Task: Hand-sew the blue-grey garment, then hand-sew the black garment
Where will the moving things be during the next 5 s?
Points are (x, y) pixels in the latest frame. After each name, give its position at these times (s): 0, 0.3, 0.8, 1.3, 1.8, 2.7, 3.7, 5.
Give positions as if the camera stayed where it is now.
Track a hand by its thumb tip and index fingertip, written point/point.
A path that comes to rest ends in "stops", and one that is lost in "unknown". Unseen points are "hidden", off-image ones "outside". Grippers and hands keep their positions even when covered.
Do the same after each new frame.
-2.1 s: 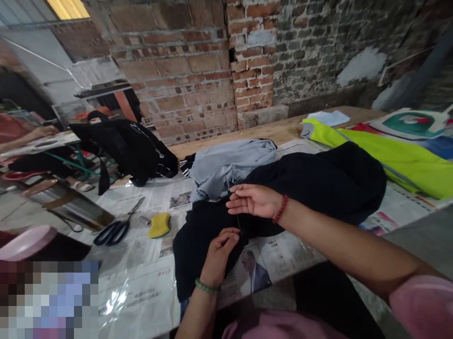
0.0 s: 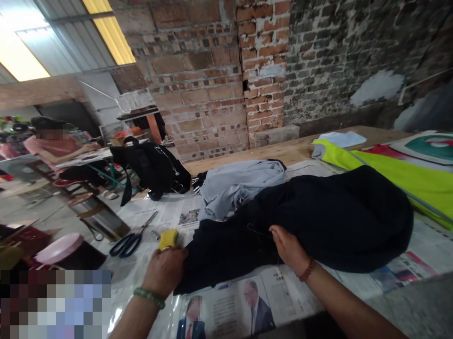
black garment: (301, 218) (295, 215) (289, 216) (287, 217) (285, 216) (285, 214) (288, 214) (284, 218)
sewing needle with thread: (270, 231) (270, 230) (307, 221) (255, 274) (253, 266) (251, 256) (257, 233) (267, 176)
left hand: (190, 260)/(197, 261) (251, 257)/(254, 245) (248, 260)/(251, 261) (246, 261)/(249, 263) (246, 261)/(249, 261) (245, 259)/(252, 261) (246, 257)/(250, 258) (246, 261)/(248, 259)
right hand: (275, 233)/(267, 230) (275, 231)/(268, 230) (319, 228)/(313, 220) (254, 281)/(255, 289) (257, 273)/(255, 280) (268, 241)/(265, 245) (257, 227)/(258, 233) (264, 176)/(265, 178)

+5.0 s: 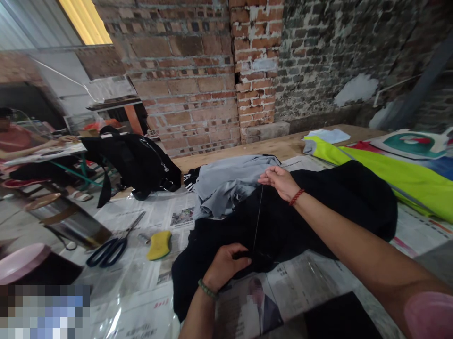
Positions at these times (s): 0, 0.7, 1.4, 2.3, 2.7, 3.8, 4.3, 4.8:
sewing needle with thread: (268, 170) (252, 246) (250, 250) (249, 252) (252, 249) (248, 225) (255, 172) (262, 171)
right hand: (264, 171)/(266, 172) (258, 241)/(251, 245) (251, 247)/(244, 249) (247, 247)/(251, 250) (259, 248)/(251, 244) (246, 220)/(248, 225) (255, 173)/(255, 174) (261, 171)/(262, 170)

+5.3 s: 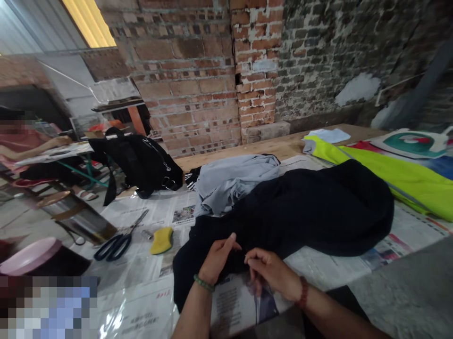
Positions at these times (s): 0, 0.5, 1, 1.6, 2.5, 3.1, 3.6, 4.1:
sewing needle with thread: (246, 261) (249, 252) (257, 269) (240, 265) (241, 259) (243, 249) (241, 249) (248, 222)
left hand: (237, 235)/(242, 250) (238, 258)/(239, 263) (234, 252)/(234, 259) (234, 253)/(233, 253) (240, 259)/(241, 260) (236, 259)/(243, 259) (236, 258)/(241, 253) (240, 258)/(242, 256)
right hand: (246, 261)/(245, 265) (254, 250)/(249, 252) (264, 273)/(256, 277) (246, 270)/(245, 278) (246, 262)/(247, 272) (259, 237)/(254, 237) (242, 248)/(241, 252) (248, 218)/(249, 224)

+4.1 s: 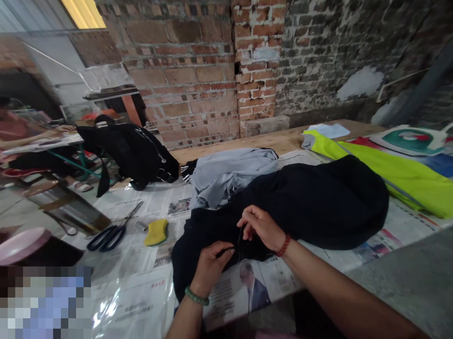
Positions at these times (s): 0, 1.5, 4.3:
sewing needle with thread: (243, 216) (260, 200) (264, 206)
right hand: (243, 212)/(244, 218) (261, 203)/(259, 205) (264, 210)/(263, 211)

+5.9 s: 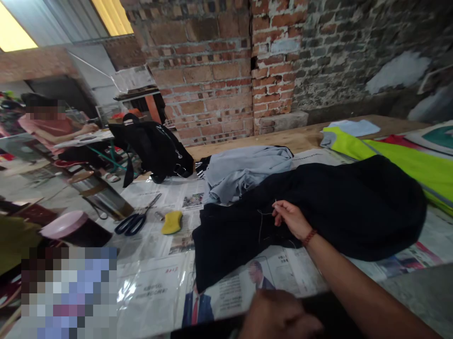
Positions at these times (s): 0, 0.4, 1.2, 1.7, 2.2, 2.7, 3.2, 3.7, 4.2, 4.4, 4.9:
black garment: (306, 202) (306, 202) (299, 196) (298, 197) (298, 198) (297, 199) (297, 199) (298, 199) (298, 200) (299, 201) (300, 196)
sewing needle with thread: (275, 202) (274, 202) (270, 203) (254, 227) (252, 238) (251, 236) hidden hidden hidden (241, 240) (248, 189)
right hand: (274, 206)/(273, 207) (274, 205)/(272, 207) (272, 203)/(269, 205) (265, 224)/(254, 225) (263, 236)/(252, 240) (255, 233)/(242, 227) (259, 232)/(246, 224) (254, 247)/(247, 246) (248, 245)/(245, 248) (248, 240)/(243, 245) (245, 192)/(247, 193)

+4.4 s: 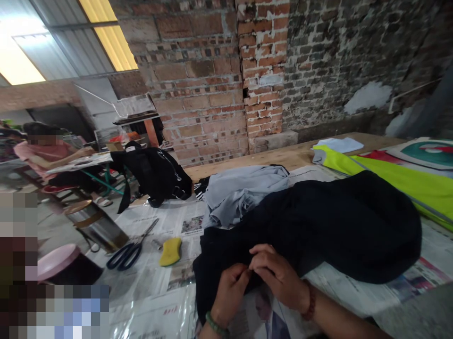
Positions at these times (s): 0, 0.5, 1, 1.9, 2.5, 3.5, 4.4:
black garment: (304, 221) (304, 216) (304, 212) (296, 228) (302, 221) (301, 216) (301, 220)
sewing needle with thread: (250, 268) (252, 211) (256, 194) (284, 181) (325, 168) (298, 229) (247, 276)
left hand: (253, 269)/(253, 283) (251, 268)/(248, 284) (249, 268)/(248, 276) (238, 260)/(240, 260) (240, 261)/(242, 260) (230, 265)/(232, 259) (235, 268)/(234, 264)
right hand: (258, 268)/(253, 274) (250, 214)/(252, 215) (258, 195)/(258, 194) (284, 186)/(286, 183) (324, 170)/(329, 169) (300, 230)/(297, 232) (251, 282)/(248, 288)

